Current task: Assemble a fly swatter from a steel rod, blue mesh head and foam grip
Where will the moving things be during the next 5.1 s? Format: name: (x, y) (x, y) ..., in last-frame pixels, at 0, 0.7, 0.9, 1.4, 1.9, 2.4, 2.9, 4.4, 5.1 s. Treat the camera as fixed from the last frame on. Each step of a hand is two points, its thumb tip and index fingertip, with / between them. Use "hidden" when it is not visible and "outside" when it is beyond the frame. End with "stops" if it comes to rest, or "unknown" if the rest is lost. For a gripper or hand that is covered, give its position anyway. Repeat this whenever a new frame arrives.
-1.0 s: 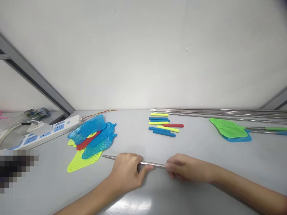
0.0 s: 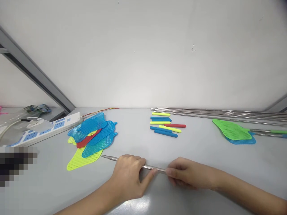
telescopic steel rod: (145, 167) (146, 165) (146, 166) (146, 165) (146, 165) (146, 165) (147, 164) (149, 170) (151, 180)
left hand: (155, 171)/(140, 177) (160, 171)/(141, 175) (159, 171)/(141, 176) (158, 170)/(140, 175) (159, 169)/(141, 173) (159, 171)/(141, 174) (157, 169)/(141, 173) (158, 173)/(142, 181) (161, 188)/(153, 180)
right hand: (166, 169)/(176, 186) (167, 168)/(176, 185) (166, 169)/(176, 186) (166, 168)/(176, 185) (166, 168)/(176, 185) (166, 168)/(176, 184) (166, 168)/(175, 184) (168, 170)/(177, 187) (166, 179)/(174, 200)

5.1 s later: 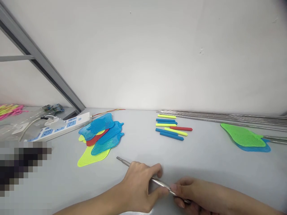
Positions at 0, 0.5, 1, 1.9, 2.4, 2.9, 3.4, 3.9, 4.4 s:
telescopic steel rod: (157, 182) (156, 184) (157, 185) (155, 175) (155, 171) (156, 176) (157, 181) (158, 185) (157, 174)
left hand: (167, 191)/(158, 182) (167, 194)/(157, 188) (167, 192)/(155, 195) (167, 183)/(150, 172) (162, 177)/(144, 172) (167, 182)/(145, 184) (165, 183)/(148, 190) (167, 188)/(149, 194) (166, 181)/(149, 174)
right hand: (171, 182)/(180, 204) (168, 183)/(180, 206) (169, 182)/(177, 203) (169, 176)/(177, 197) (170, 172)/(179, 196) (170, 176)/(180, 201) (169, 179)/(179, 204) (168, 182)/(177, 207) (168, 177)/(175, 196)

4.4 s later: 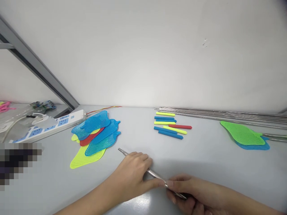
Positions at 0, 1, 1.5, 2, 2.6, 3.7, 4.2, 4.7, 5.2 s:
telescopic steel rod: (155, 176) (154, 171) (155, 173) (157, 176) (158, 179) (161, 180) (160, 172) (162, 176) (166, 182)
left hand: (165, 183)/(147, 176) (157, 175)/(138, 169) (161, 181)/(139, 171) (161, 180)/(140, 177) (166, 186)/(143, 184) (162, 183)/(148, 186) (165, 182)/(145, 165) (164, 181)/(142, 172) (165, 184)/(144, 179)
right hand: (167, 179)/(174, 199) (170, 182)/(175, 197) (170, 181)/(176, 197) (170, 183)/(177, 198) (170, 185)/(178, 201) (168, 184)/(177, 200) (169, 178)/(175, 195) (169, 181)/(176, 197) (170, 183)/(179, 200)

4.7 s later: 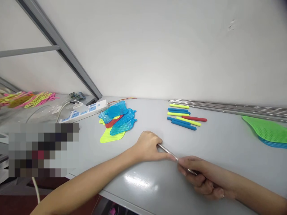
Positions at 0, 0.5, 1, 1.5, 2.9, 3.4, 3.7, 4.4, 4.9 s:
telescopic steel rod: (173, 156) (177, 161) (178, 163) (177, 166) (177, 161) (176, 148) (176, 142) (192, 135) (172, 133)
left hand: (175, 160)/(155, 151) (176, 163)/(157, 157) (177, 164)/(159, 162) (176, 169)/(166, 162) (176, 153)/(167, 153) (168, 144)/(161, 142) (165, 139)/(156, 140) (183, 157)/(176, 169) (178, 152)/(159, 158)
right hand: (180, 159)/(186, 173) (181, 162)/(188, 175) (181, 163)/(188, 177) (179, 164)/(187, 181) (179, 161)/(182, 175) (185, 150)/(174, 151) (189, 144)/(178, 139) (205, 115)/(200, 126) (174, 96)/(188, 109)

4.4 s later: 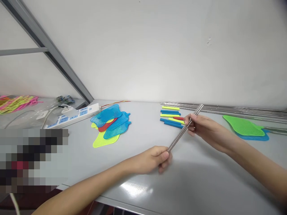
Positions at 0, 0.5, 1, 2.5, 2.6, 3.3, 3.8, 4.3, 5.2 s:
telescopic steel rod: (181, 133) (165, 133) (164, 145) (166, 140) (169, 134) (171, 131) (171, 134) (171, 131) (171, 135)
left hand: (174, 153)/(169, 165) (170, 149)/(153, 157) (177, 163)/(158, 170) (170, 153)/(166, 163) (166, 145)/(169, 158) (165, 144)/(162, 155) (166, 147)/(162, 158) (165, 139)/(164, 153) (166, 145)/(164, 159)
right hand: (191, 116)/(187, 125) (165, 99)/(177, 111) (159, 112)/(171, 121) (163, 107)/(175, 119) (167, 102)/(179, 114) (174, 102)/(184, 113) (175, 106)/(183, 116) (176, 101)/(185, 113) (172, 109)/(180, 119)

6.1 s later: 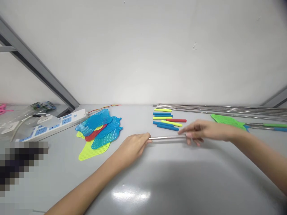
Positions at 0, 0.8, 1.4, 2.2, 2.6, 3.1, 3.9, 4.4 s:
telescopic steel rod: (161, 138) (172, 173) (177, 172) (176, 171) (177, 161) (157, 171) (155, 179) (155, 178)
left hand: (150, 142)/(148, 148) (159, 175)/(160, 178) (154, 172)/(160, 175) (151, 170)/(157, 174) (165, 153)/(169, 152) (171, 167)/(165, 188) (156, 183)/(161, 187) (158, 183)/(163, 186)
right hand: (186, 136)/(181, 138) (177, 174)/(186, 189) (183, 175)/(192, 189) (178, 173)/(190, 186) (177, 153)/(171, 166) (192, 136)/(179, 132) (180, 185)/(187, 197) (177, 184)/(185, 196)

